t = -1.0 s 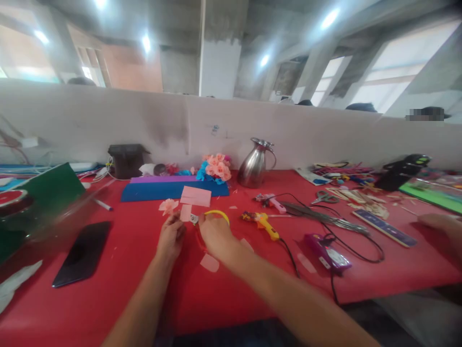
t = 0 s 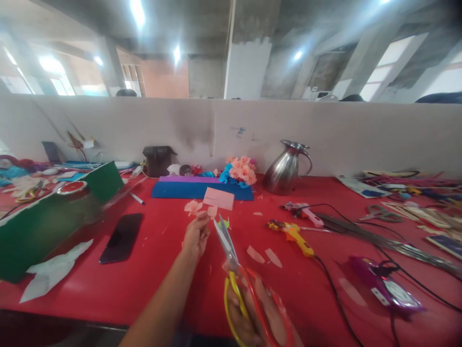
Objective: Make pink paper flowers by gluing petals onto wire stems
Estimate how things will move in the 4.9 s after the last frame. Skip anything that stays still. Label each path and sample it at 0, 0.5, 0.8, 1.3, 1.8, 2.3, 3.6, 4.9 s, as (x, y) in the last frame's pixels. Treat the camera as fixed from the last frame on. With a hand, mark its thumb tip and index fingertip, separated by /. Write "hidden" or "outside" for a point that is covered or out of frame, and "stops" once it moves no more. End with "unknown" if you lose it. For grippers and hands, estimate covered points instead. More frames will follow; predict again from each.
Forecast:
scissors with yellow and red handles: (238, 274) (238, 273) (239, 271) (236, 270) (238, 269) (239, 272) (238, 263) (225, 205)
pink paper petal: (212, 212) (213, 212) (214, 212) (212, 213) (213, 215) (214, 214) (218, 216) (208, 222)
left hand: (211, 218)/(208, 215) (212, 219)/(209, 214) (211, 217)/(208, 216) (213, 216)/(207, 221) (216, 217)/(209, 221) (216, 218)/(211, 219) (218, 220)/(214, 222) (216, 224)/(207, 224)
right hand: (255, 278)/(237, 306) (254, 273)/(236, 297) (251, 270)/(234, 284) (247, 270)/(232, 284) (251, 265)/(233, 287) (251, 269)/(238, 303) (250, 256)/(235, 292) (303, 248)/(301, 240)

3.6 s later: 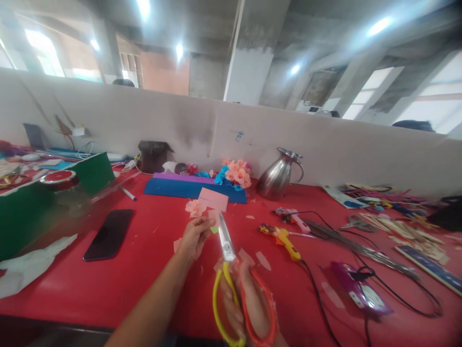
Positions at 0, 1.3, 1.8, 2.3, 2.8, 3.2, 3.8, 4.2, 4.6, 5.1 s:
scissors with yellow and red handles: (231, 264) (219, 206) stops
yellow hot glue gun: (282, 235) (282, 239) (280, 224) (282, 227) (282, 227) (282, 227) (279, 222) (295, 228) (264, 245) (251, 251)
pink paper flower on a stem: (196, 207) (196, 207) (196, 207) (196, 207) (196, 207) (211, 216) (215, 220) stops
pink paper petal: (214, 217) (203, 222) (218, 225) (222, 230) (221, 232) (224, 234) (222, 242) (218, 245) stops
left hand: (214, 221)/(209, 222) (210, 225)/(201, 224) (218, 228)/(211, 231) (224, 233)/(218, 233) (224, 235)/(217, 235) (223, 235)/(217, 235) (220, 239)/(216, 238) (217, 243)/(215, 238) stops
right hand: (245, 258)/(228, 293) (291, 252)/(289, 244) (272, 231)/(272, 223) (226, 229)/(224, 225) (243, 224)/(241, 220) (232, 231)/(230, 235) (274, 233)/(273, 229) (283, 231)/(281, 229) (258, 261)/(257, 256) (248, 259)/(243, 256)

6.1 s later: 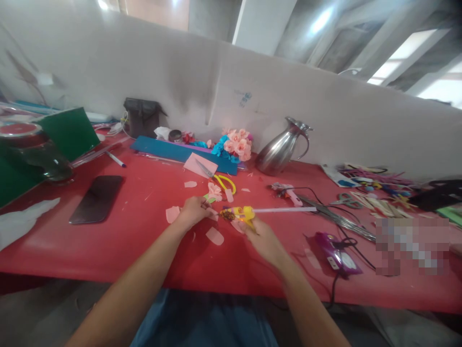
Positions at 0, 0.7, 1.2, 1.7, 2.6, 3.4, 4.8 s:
yellow hot glue gun: (245, 214) (277, 203) (280, 208) stops
pink paper flower on a stem: (214, 192) (211, 187) (198, 179) (208, 180) (215, 186) (218, 187) (222, 191)
pink paper petal: (213, 214) (216, 208) (218, 192) (223, 192) (235, 193) (228, 195) hidden
left hand: (213, 214)/(211, 211) (214, 206)/(211, 205) (213, 193)/(208, 192) (219, 198)/(215, 198) (216, 194)/(215, 190) (218, 198)/(216, 193) (215, 199)/(215, 197)
right hand: (240, 221)/(238, 221) (270, 204)/(274, 214) (230, 204)/(231, 198) (221, 197)/(224, 199) (240, 193)/(240, 193) (233, 194)/(229, 194) (228, 199)/(226, 198)

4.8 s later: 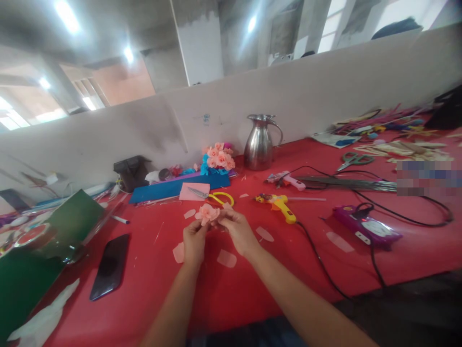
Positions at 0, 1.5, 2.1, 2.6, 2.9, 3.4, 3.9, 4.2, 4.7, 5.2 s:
right hand: (217, 218)/(215, 218) (214, 225)/(215, 232) (215, 226)/(208, 228) (222, 223)/(216, 215) (218, 217)/(217, 213) (217, 215)/(222, 226) (217, 217)/(219, 226) (227, 208)/(227, 225) (214, 225)/(213, 227) (212, 225)/(210, 226)

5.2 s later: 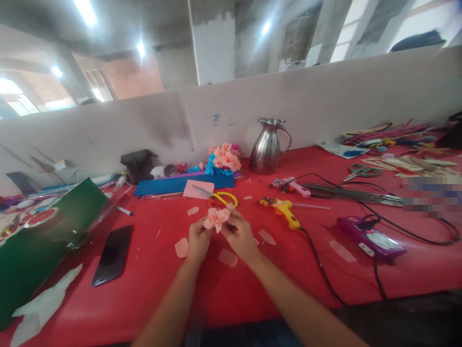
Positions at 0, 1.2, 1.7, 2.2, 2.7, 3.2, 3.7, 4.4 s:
right hand: (218, 223)/(215, 224) (231, 207)/(223, 218) (230, 213)/(227, 216) (227, 214)/(226, 219) (226, 214)/(226, 218) (232, 216)/(228, 215) (225, 221)/(223, 222) (226, 222)/(221, 221)

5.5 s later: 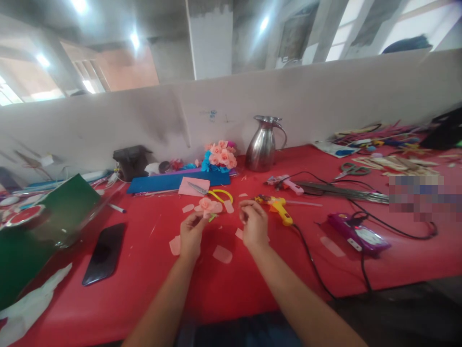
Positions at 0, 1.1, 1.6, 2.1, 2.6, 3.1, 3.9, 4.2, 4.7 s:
yellow hot glue gun: (277, 203) (277, 203) (277, 203) (277, 203) (272, 200) (277, 208) (249, 229) (249, 230) (250, 225)
pink paper flower on a stem: (209, 207) (191, 204) (198, 205) (199, 211) (206, 212) (209, 212) stops
pink paper petal: (229, 206) (227, 208) (215, 215) (211, 220) (215, 231) stops
left hand: (210, 216)/(208, 214) (204, 215)/(200, 217) (214, 219)/(214, 214) (213, 218)/(212, 218) (218, 229)/(213, 224) (217, 233)/(214, 225) stops
right hand: (244, 208)/(243, 206) (229, 211)/(227, 210) (220, 216)/(218, 216) (254, 215)/(252, 208) (273, 217)/(272, 209) (266, 219)/(267, 216) (245, 238)/(246, 236) (245, 239)/(246, 238) (244, 235)/(249, 237)

